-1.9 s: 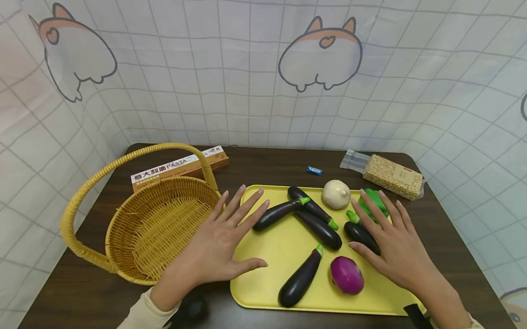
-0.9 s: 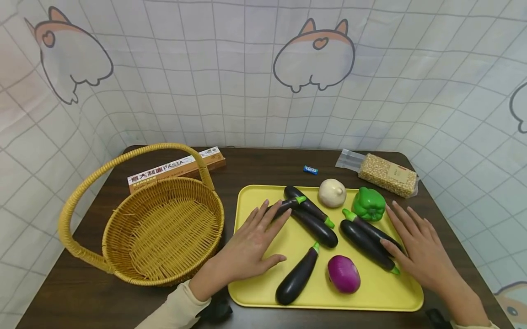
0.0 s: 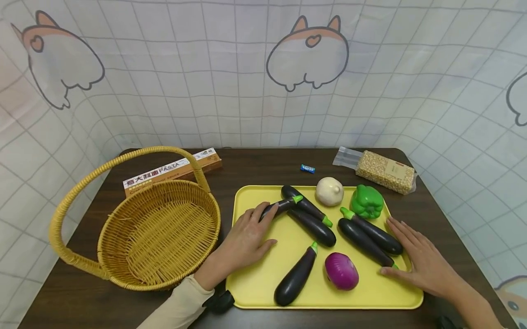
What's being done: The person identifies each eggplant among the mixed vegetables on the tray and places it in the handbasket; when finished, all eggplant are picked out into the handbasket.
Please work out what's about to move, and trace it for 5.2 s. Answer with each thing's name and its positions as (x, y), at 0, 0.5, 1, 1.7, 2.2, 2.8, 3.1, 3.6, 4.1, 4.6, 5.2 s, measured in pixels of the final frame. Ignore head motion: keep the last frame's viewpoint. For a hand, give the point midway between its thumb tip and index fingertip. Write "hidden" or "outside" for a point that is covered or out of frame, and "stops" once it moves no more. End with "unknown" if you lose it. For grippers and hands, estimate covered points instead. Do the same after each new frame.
dark purple eggplant: (273, 210) (270, 221) (267, 225) (268, 226) (256, 228) (232, 215) (211, 215) (178, 210) (165, 206) (161, 207) (157, 208)
left hand: (276, 220) (271, 218) (270, 221) (269, 223) (261, 223) (238, 210) (220, 210) (188, 205) (171, 202) (169, 205) (166, 207)

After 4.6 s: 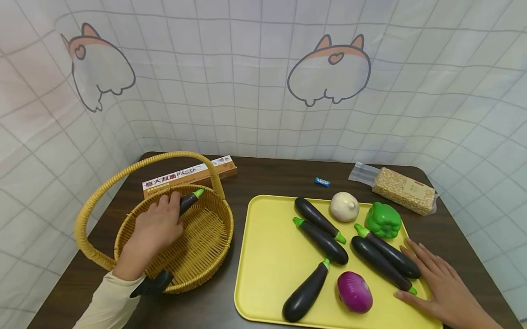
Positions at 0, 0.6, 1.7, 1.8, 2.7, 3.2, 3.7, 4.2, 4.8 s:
dark purple eggplant: (176, 209) (172, 209) (169, 220) stops
left hand: (183, 208) (180, 209) (191, 204) (192, 203) (231, 207) (272, 234) (299, 258) (315, 277) (313, 276)

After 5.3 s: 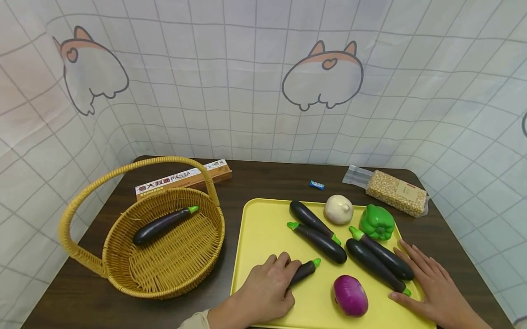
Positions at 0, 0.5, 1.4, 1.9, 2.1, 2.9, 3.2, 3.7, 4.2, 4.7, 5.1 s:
dark purple eggplant: (288, 281) (282, 275) (268, 258) (249, 245) (241, 242) (202, 228) (188, 228) (178, 225) (175, 227) (174, 217) (174, 220)
left hand: (291, 273) (287, 267) (278, 249) (261, 237) (255, 234) (217, 218) (204, 220) (193, 215) stops

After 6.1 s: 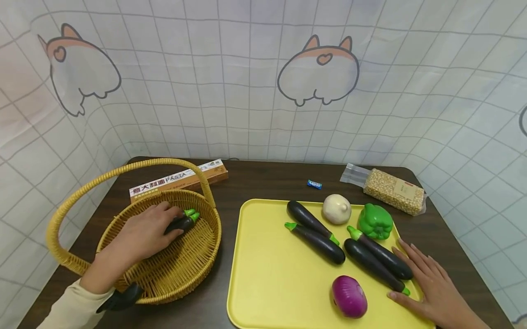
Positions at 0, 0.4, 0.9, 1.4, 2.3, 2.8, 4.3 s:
dark purple eggplant: (317, 243) (317, 243) (317, 243) (317, 243) (319, 242) (314, 251) (289, 243)
left hand: (186, 223) (202, 220) (233, 230) (271, 242) (314, 240) (324, 250) (304, 241)

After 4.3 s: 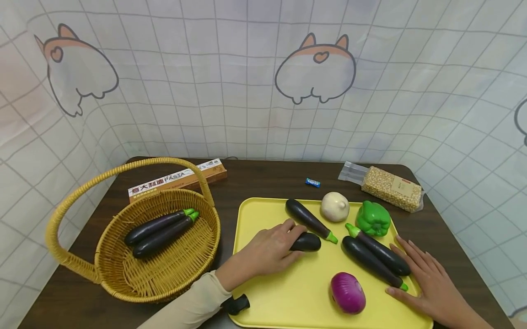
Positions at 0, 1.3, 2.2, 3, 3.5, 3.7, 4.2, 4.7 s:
dark purple eggplant: (288, 241) (249, 218) (206, 214) (179, 222) (175, 231) (176, 235) (178, 246) (179, 247)
left hand: (302, 239) (269, 215) (228, 208) (199, 211) (196, 217) (197, 219) (196, 223) (202, 216)

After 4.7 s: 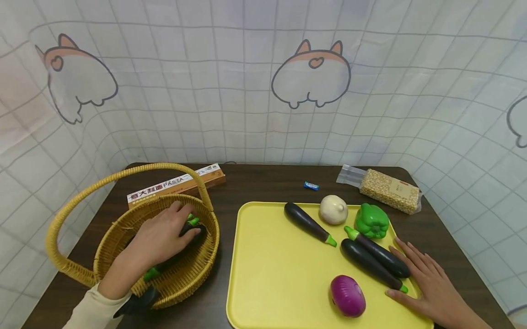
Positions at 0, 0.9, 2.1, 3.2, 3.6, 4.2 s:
dark purple eggplant: (309, 223) (309, 223) (309, 224) (302, 238) (297, 243) (288, 243)
left hand: (201, 220) (265, 228) (313, 224) (307, 237) (306, 242) (298, 241)

